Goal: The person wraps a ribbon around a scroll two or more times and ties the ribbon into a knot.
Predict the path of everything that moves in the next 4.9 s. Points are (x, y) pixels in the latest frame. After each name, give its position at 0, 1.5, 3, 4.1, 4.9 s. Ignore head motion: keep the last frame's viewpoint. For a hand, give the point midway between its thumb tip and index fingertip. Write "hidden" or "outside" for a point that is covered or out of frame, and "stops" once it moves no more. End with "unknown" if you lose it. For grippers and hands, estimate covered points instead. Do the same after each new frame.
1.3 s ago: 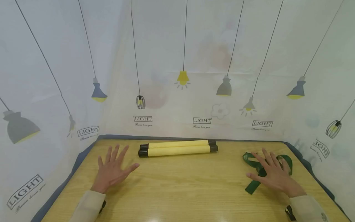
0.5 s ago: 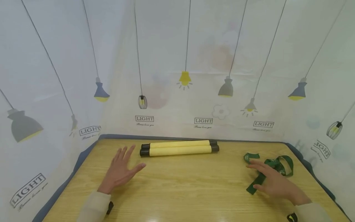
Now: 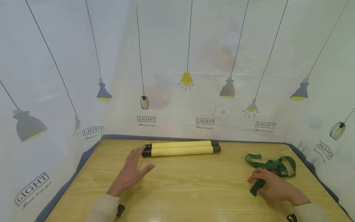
green ribbon: (271, 166) (269, 175) (261, 174) (243, 174) (232, 172)
left hand: (150, 153) (186, 164) (197, 177) (171, 164) (156, 164)
right hand: (248, 184) (219, 173) (201, 178) (222, 175) (232, 171)

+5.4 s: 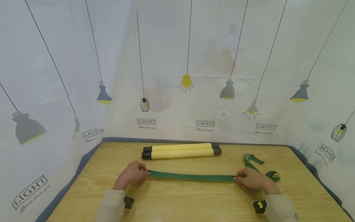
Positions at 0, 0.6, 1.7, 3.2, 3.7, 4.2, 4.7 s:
yellow scroll with dark end caps: (181, 151) (181, 151) (181, 151) (181, 151) (177, 151) (177, 156) (180, 170)
left hand: (150, 172) (149, 173) (171, 145) (182, 149) (177, 153) (176, 159) (184, 171)

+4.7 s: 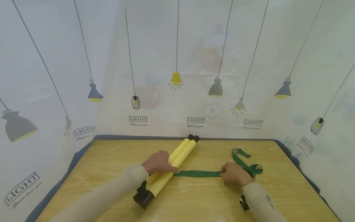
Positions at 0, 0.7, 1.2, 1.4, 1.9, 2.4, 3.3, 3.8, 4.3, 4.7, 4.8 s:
yellow scroll with dark end caps: (171, 165) (178, 172) (184, 174) stops
green ribbon: (220, 174) (219, 173) (219, 173) (219, 173) (219, 174) (219, 174) (219, 174) (216, 174) (214, 172) (212, 171) (211, 171)
left hand: (174, 165) (183, 170) (188, 175) (189, 175) (185, 173) (171, 166) (165, 172) (159, 169) (147, 166) (137, 165) (135, 165)
right hand: (220, 172) (220, 172) (221, 172) (221, 172) (220, 172) (221, 173) (221, 172) (221, 173) (233, 168) (238, 168) (239, 167)

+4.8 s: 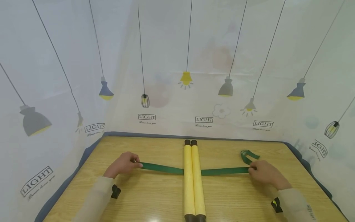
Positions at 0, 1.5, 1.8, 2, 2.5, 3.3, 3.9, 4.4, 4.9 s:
green ribbon: (219, 171) (204, 172) stops
left hand: (143, 163) (105, 158) (101, 158) (101, 158) (110, 156) (165, 168) (171, 171) (171, 170) (162, 162)

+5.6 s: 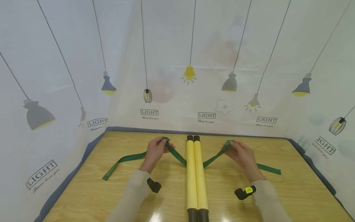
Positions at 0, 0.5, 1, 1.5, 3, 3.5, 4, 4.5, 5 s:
green ribbon: (205, 165) (205, 163) (204, 157) (199, 150) (197, 156) (196, 155) (194, 153) (198, 154) (198, 148)
left hand: (169, 138) (179, 136) (192, 144) (200, 151) (194, 145) (196, 149) (196, 145) (194, 145) (186, 136)
right hand: (227, 140) (216, 137) (204, 139) (198, 144) (201, 154) (197, 152) (195, 147) (200, 145) (211, 143)

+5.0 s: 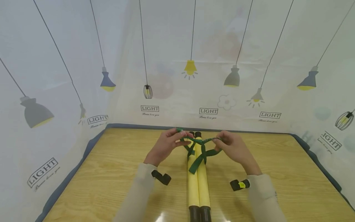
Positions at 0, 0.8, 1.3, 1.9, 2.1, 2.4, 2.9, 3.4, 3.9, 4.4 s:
green ribbon: (200, 146) (198, 142) (197, 147) (197, 157) stops
left hand: (188, 133) (163, 125) (152, 131) (141, 143) (140, 146) (140, 150) (132, 150) (116, 152) (159, 155) (183, 162)
right hand: (213, 140) (226, 138) (235, 141) (247, 147) (247, 151) (249, 155) (263, 152) (289, 152) (276, 160) (267, 159)

